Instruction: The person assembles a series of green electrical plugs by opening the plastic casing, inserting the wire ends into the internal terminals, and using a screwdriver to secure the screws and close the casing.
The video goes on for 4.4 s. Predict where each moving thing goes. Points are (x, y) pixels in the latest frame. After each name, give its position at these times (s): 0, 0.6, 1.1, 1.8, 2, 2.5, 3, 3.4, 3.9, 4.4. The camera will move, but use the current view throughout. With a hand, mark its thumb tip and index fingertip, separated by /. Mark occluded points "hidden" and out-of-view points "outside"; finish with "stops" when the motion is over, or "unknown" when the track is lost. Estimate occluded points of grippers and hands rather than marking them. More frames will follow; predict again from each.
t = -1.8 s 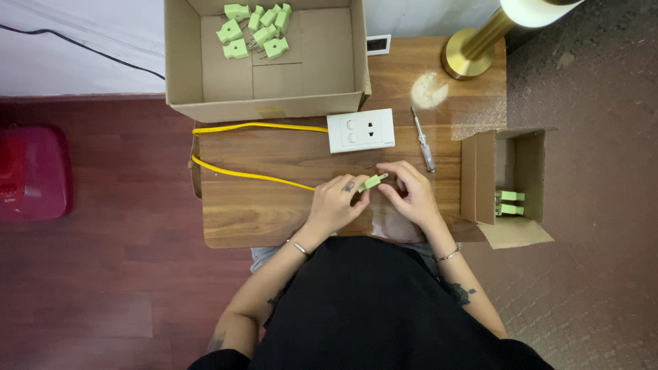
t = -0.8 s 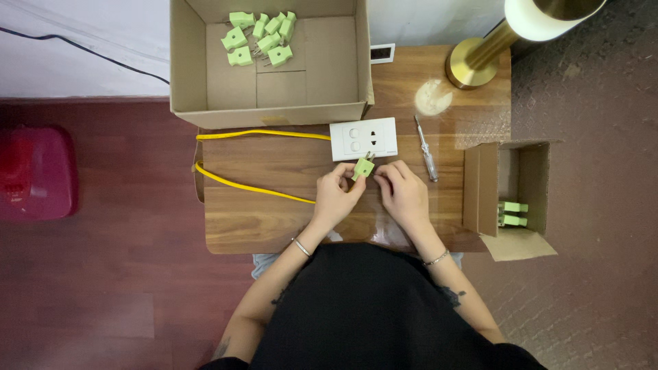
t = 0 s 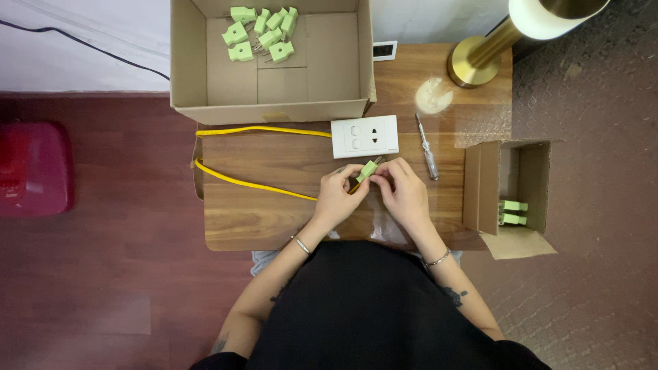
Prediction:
clear-handled screwdriver: (427, 148) (427, 148) (427, 148) (426, 149) (427, 152) (408, 181) (395, 189) (392, 189) stops
right hand: (371, 176)/(378, 176) (374, 175)/(381, 175) (378, 174)/(383, 173) (426, 163)/(437, 162) (431, 165)/(438, 164) (417, 197)/(421, 189) (404, 202)/(404, 195) (403, 203)/(396, 198) (401, 204)/(394, 196) (393, 201)/(397, 185)

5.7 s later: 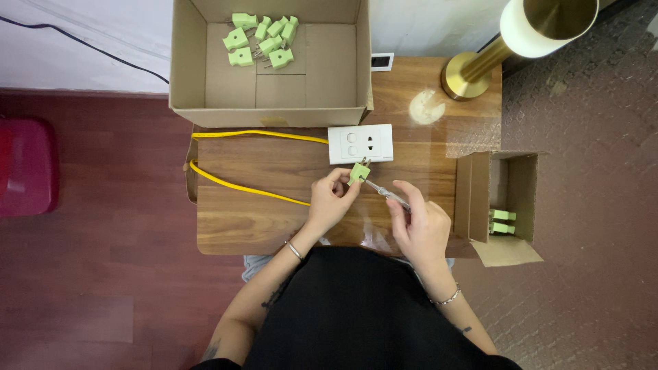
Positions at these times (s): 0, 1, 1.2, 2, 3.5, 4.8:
clear-handled screwdriver: (383, 192) (384, 194) (384, 195) (386, 195) (384, 197) (424, 163)
right hand: (391, 201)/(394, 184) (391, 206)/(391, 193) (392, 206)/(395, 201) (388, 202)/(397, 199) (381, 200)/(405, 213) (426, 175)/(435, 175)

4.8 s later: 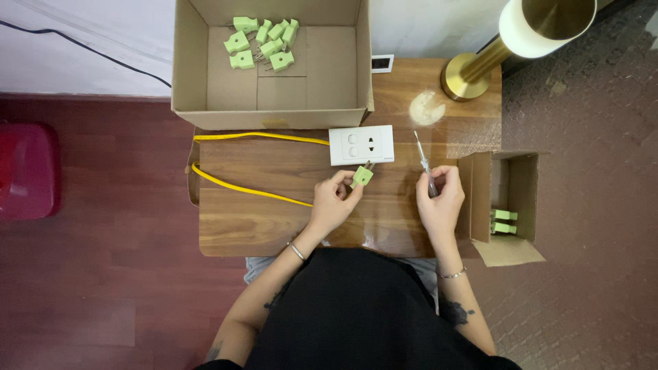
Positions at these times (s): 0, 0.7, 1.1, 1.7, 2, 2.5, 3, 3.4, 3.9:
green electrical plug: (362, 177) (364, 177) (373, 176) (375, 164) (389, 142) (381, 140) (378, 141) stops
yellow cable: (245, 190) (245, 189) (247, 186) (252, 173) (258, 158) (256, 150) stops
left hand: (358, 187)/(357, 178) (360, 188)/(358, 179) (369, 187)/(368, 175) (371, 188)/(377, 178) (358, 177)/(363, 172) (361, 163)/(343, 133) (360, 163)/(348, 135) (361, 163)/(352, 137) (357, 155)/(351, 141)
right hand: (427, 175)/(436, 176) (415, 172)/(426, 168) (386, 187)/(385, 176) (383, 167)/(376, 157) (383, 147)/(388, 134) (371, 144)/(378, 135) (366, 145)/(376, 135) stops

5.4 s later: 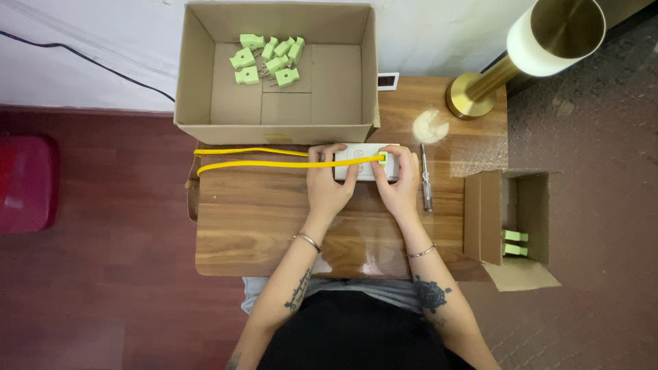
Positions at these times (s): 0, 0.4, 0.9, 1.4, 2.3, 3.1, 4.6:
left hand: (356, 165)/(344, 149) (374, 180)/(356, 145) stops

